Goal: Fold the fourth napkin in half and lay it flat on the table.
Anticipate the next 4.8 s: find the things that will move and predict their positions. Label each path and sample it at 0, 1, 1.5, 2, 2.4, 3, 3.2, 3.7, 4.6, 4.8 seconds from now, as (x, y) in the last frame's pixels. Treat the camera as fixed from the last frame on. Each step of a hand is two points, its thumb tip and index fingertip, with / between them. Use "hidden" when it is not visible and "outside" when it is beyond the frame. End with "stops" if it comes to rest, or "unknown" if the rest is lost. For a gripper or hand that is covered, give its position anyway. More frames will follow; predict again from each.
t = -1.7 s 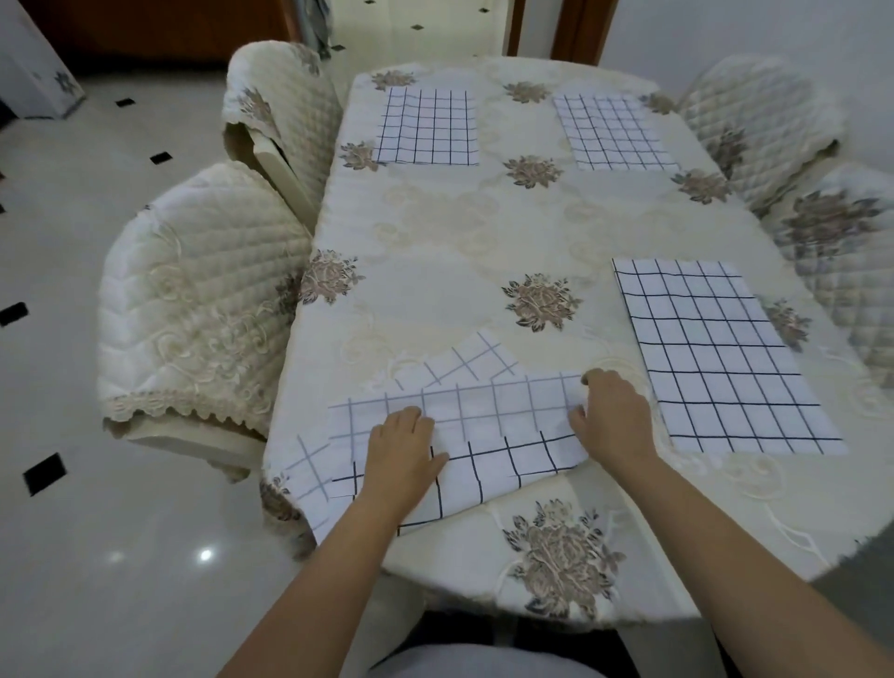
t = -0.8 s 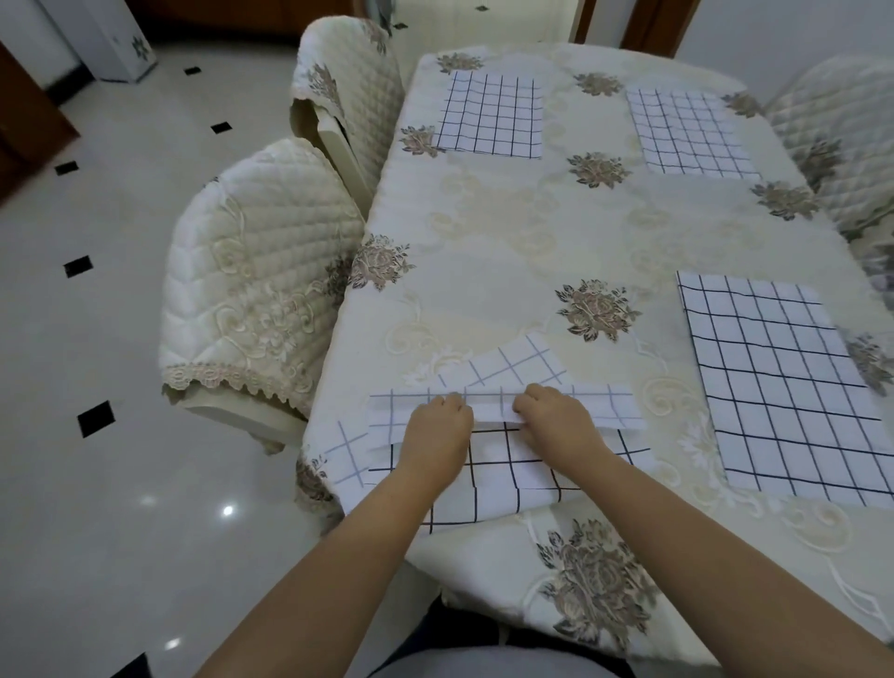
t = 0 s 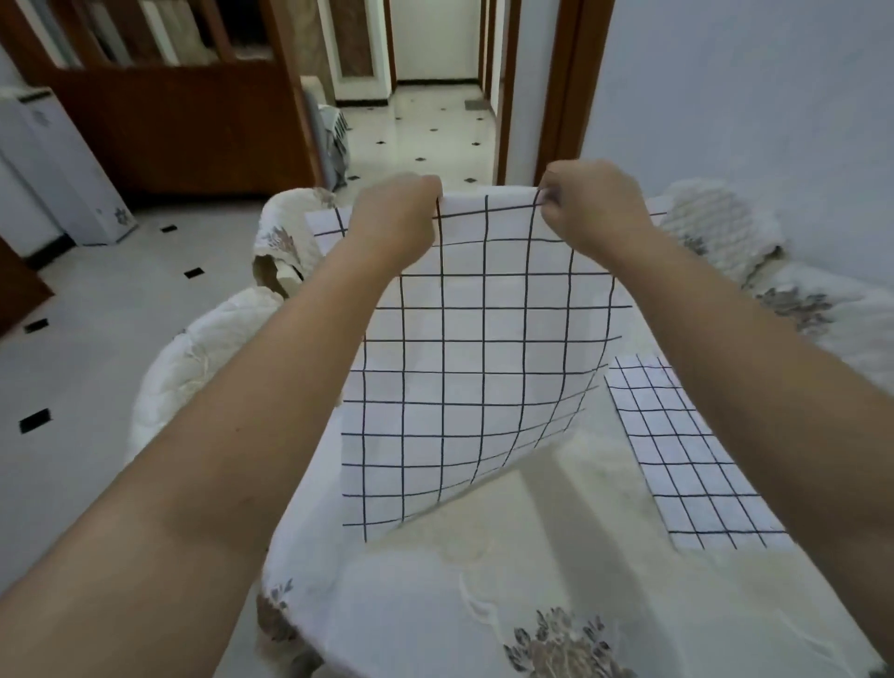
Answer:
white checked napkin: (468, 350) (496, 343) (482, 462) (501, 585) (505, 583) (514, 582) (513, 577) stops
left hand: (408, 198)/(429, 181) (438, 356)/(434, 373) (425, 525)/(416, 549) (418, 511)/(411, 531) (424, 474)/(440, 466) (427, 506)/(429, 490) (419, 518)/(420, 491) (500, 577)/(492, 540) (481, 598)/(472, 559) (440, 595)/(431, 553)
right hand: (552, 177)/(545, 175) (610, 347)/(595, 350) (570, 517)/(572, 534) (569, 509)/(578, 519) (559, 483)/(560, 492) (579, 514)/(577, 496) (581, 529)/(578, 500) (509, 564)/(512, 551) (532, 605)/(536, 563) (588, 602)/(596, 564)

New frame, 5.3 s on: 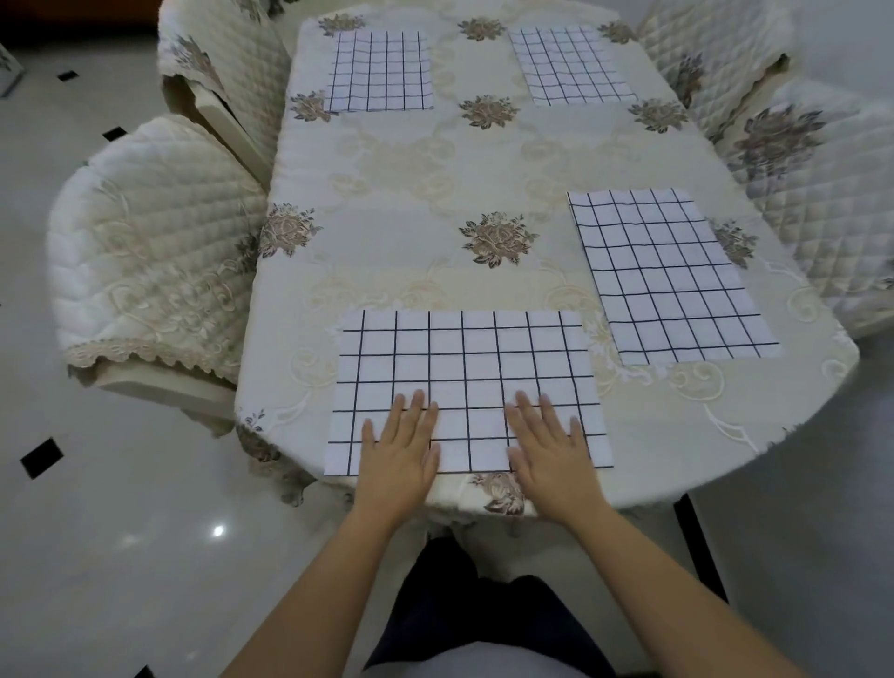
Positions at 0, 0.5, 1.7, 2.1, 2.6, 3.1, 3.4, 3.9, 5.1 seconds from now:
white checked napkin: (465, 389) (467, 389) (557, 311) (462, 363) (431, 368) (381, 296) (323, 190) (378, 295) (377, 294)
left hand: (432, 445)/(427, 419) (478, 475)/(472, 438) (453, 338)/(477, 341) (385, 361)/(397, 365) (361, 374)/(364, 379) (376, 241)/(398, 241) (394, 197)/(408, 182) (431, 307)/(446, 297) (387, 326)/(380, 296)
right hand: (509, 436)/(508, 412) (510, 486)/(498, 447) (471, 366)/(455, 337) (449, 432)/(435, 389) (442, 414)/(439, 383) (375, 241)/(356, 256) (399, 190)/(386, 186) (432, 294)/(430, 294) (451, 305)/(454, 300)

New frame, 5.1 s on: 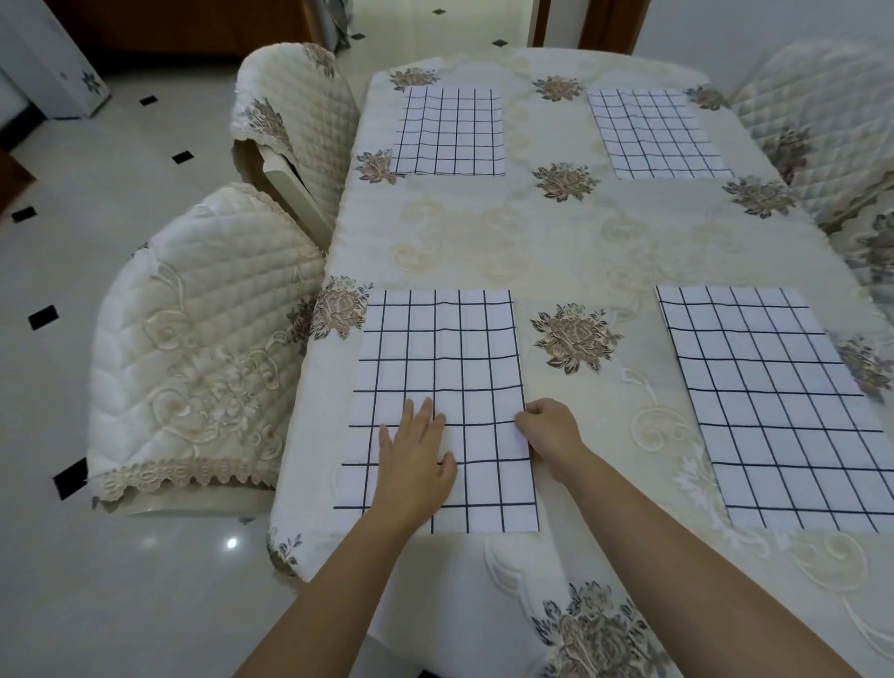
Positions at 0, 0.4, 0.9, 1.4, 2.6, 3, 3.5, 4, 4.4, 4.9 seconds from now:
white checked napkin: (439, 401) (436, 400) (438, 402) (437, 399) (442, 403) (439, 403) (442, 400) (440, 401) (442, 399) (452, 361)
left hand: (447, 444)/(441, 402) (462, 448)/(464, 413) (414, 442)/(411, 415) (419, 449)/(415, 414) (434, 341)/(433, 329) (359, 334)/(354, 308) (373, 448)/(359, 414) (372, 455)/(360, 426) (376, 450)/(363, 421) (383, 404)/(369, 372)
right hand: (521, 420)/(527, 420) (495, 440)/(496, 419) (497, 440)/(511, 407) (467, 459)/(473, 424) (452, 345)/(454, 331) (526, 326)/(537, 300) (529, 388)/(555, 372) (496, 398)/(513, 406) (514, 384)/(528, 393) (520, 351)/(539, 356)

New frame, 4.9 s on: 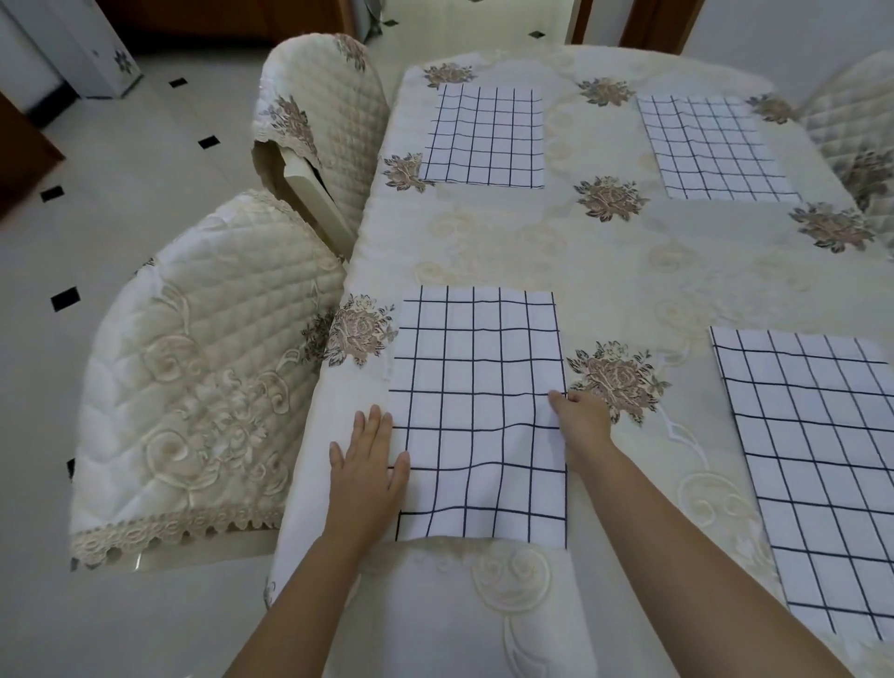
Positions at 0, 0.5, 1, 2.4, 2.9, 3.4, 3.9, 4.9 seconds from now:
left hand: (400, 454)/(385, 408) (417, 442)/(401, 403) (471, 458)/(471, 431) (461, 323)/(458, 302) (363, 386)/(355, 354) (555, 492)/(557, 453) (741, 491)/(718, 467) (762, 438)/(787, 444)
right hand: (553, 395)/(577, 408) (558, 399)/(573, 404) (475, 459)/(472, 424) (503, 332)/(504, 308) (572, 382)/(574, 354) (635, 494)/(620, 466) (892, 511)/(866, 491) outside

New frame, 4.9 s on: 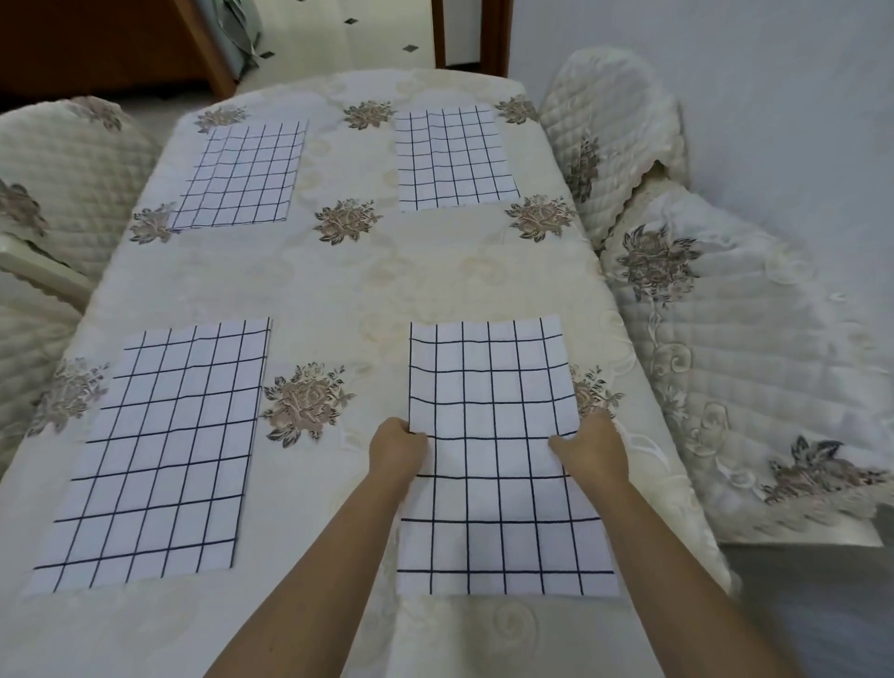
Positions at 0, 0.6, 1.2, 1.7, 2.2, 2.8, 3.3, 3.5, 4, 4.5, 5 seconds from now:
white checked napkin: (494, 445) (495, 404) (495, 411) (493, 409) (492, 410) (492, 407) (494, 409) (489, 407) (489, 407) (479, 417) (434, 446)
left hand: (416, 433)/(415, 438) (414, 398)/(413, 401) (402, 404)/(407, 408) (478, 495)/(472, 442) (425, 466)/(416, 431) (421, 396)/(411, 366) (444, 340)/(437, 312) (414, 340)/(404, 311) (403, 412)/(370, 376) (402, 504)/(370, 451) (215, 574)/(237, 563)
right hand: (554, 439)/(580, 428) (567, 381)/(568, 378) (571, 386)/(576, 396) (462, 471)/(462, 431) (561, 449)/(565, 425) (541, 384)/(544, 362) (483, 349)/(483, 327) (522, 325)/(528, 302) (553, 387)/(561, 365) (569, 471)/(574, 439) (386, 534)/(360, 529)

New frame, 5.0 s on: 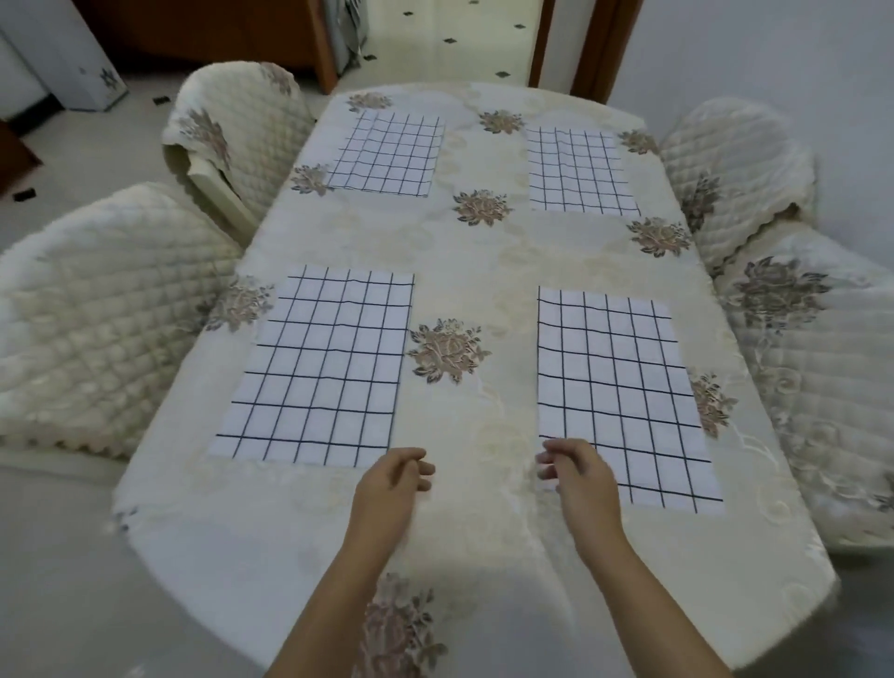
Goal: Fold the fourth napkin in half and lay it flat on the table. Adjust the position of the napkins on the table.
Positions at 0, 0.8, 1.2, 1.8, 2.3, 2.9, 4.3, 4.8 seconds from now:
left hand: (405, 459)/(426, 454) outside outside outside outside outside outside outside
right hand: (555, 457)/(537, 447) outside outside outside outside outside outside outside

